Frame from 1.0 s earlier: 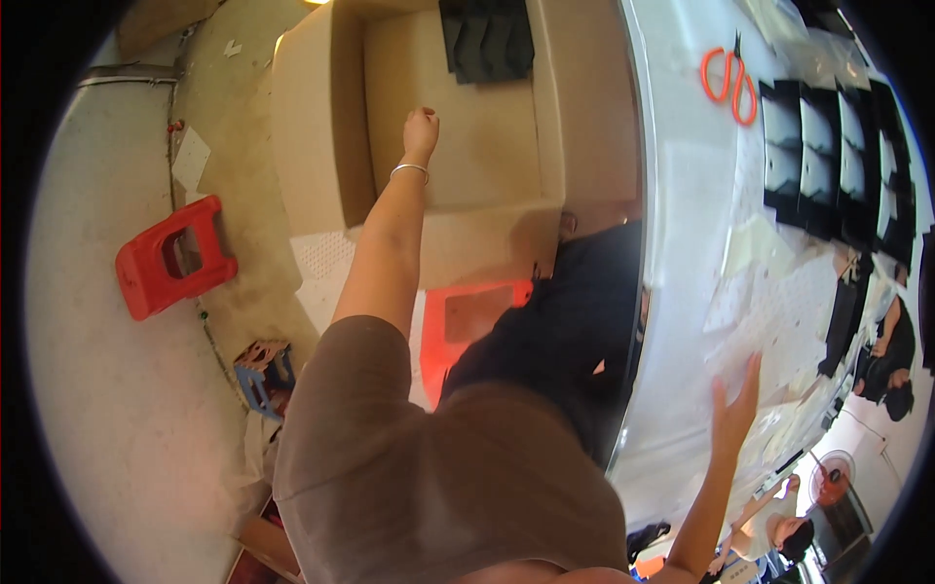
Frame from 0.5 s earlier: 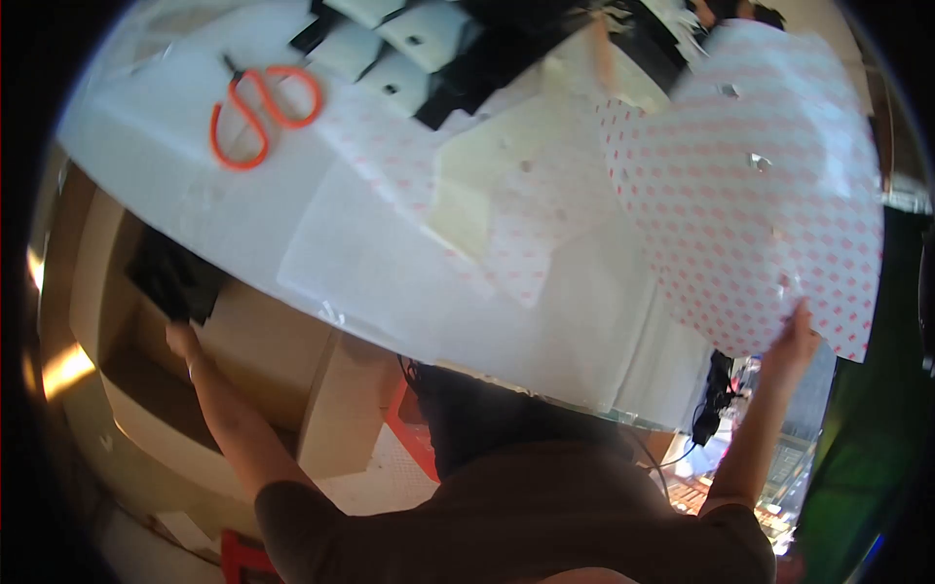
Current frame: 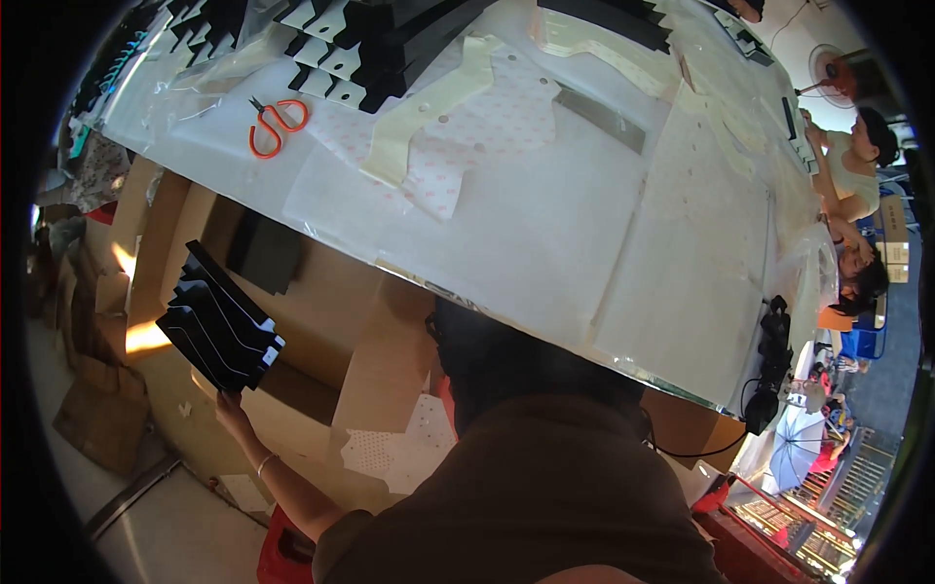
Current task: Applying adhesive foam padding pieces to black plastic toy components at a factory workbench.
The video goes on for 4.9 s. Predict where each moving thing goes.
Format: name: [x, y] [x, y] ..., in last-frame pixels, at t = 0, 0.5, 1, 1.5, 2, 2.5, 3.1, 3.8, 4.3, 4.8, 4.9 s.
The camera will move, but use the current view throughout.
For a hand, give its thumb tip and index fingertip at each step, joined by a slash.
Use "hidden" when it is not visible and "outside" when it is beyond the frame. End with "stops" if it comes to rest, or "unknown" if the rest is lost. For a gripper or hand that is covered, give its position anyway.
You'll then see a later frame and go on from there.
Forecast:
black ribbed plastic component: [219, 321] [598, 253] [630, 293] [630, 293] [630, 293] [630, 293] [663, 292] [643, 289] stops
white backing sheet with red print: [711, 164] [711, 164] [711, 164] [708, 166] [710, 176] [776, 234] [776, 234] [776, 234] [828, 266] hidden hidden
cream curved foam padding piece: hidden [714, 120] [714, 120] [737, 121] [846, 218] [799, 196] [455, 150] [465, 195] [478, 171] [641, 223] [626, 232]
left hand: [222, 387]/[224, 385] [421, 233]/[417, 216] [656, 97]/[637, 99] [670, 87]/[670, 87] [647, 87]/[648, 90] [795, 328]/[791, 293] [463, 141]/[442, 85] [453, 201]/[413, 135] [467, 181]/[436, 120] [656, 267]/[636, 188] [656, 268]/[633, 196]
right hand: [765, 437]/[751, 439] [788, 270]/[785, 288] [726, 133]/[721, 136] [682, 91]/[686, 91] [879, 253]/[876, 249] unknown

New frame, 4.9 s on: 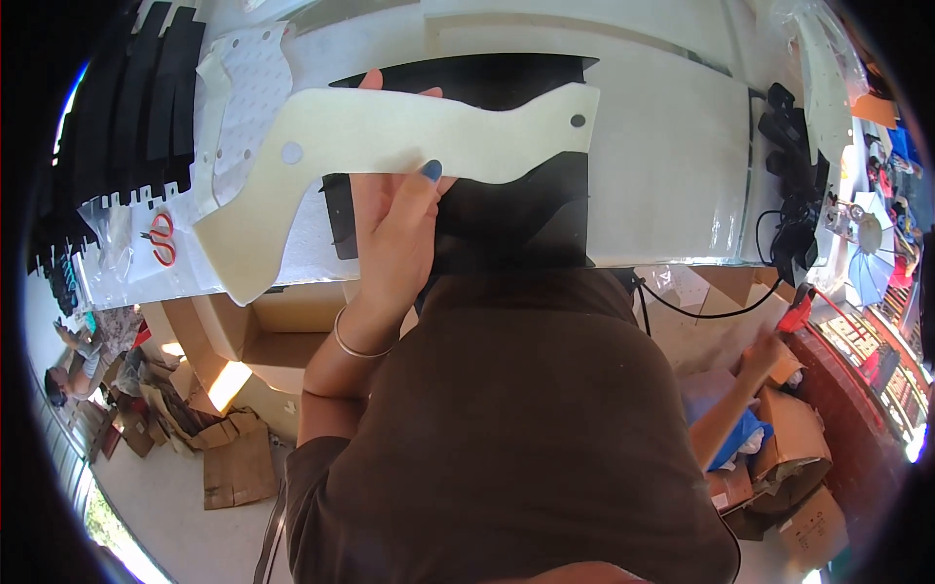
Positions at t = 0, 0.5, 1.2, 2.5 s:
black ribbed plastic component: [475, 193] [475, 193] [475, 193] [480, 156]
cream curved foam padding piece: [383, 133] [403, 103] [430, 123] [184, 230]
left hand: [437, 156]/[385, 76] [442, 131]/[366, 66] [451, 141]/[360, 81] [187, 281]/[130, 256]
right hand: [757, 337]/[756, 342] [602, 98]/[609, 95] [611, 135]/[618, 129] [533, 91]/[553, 92]

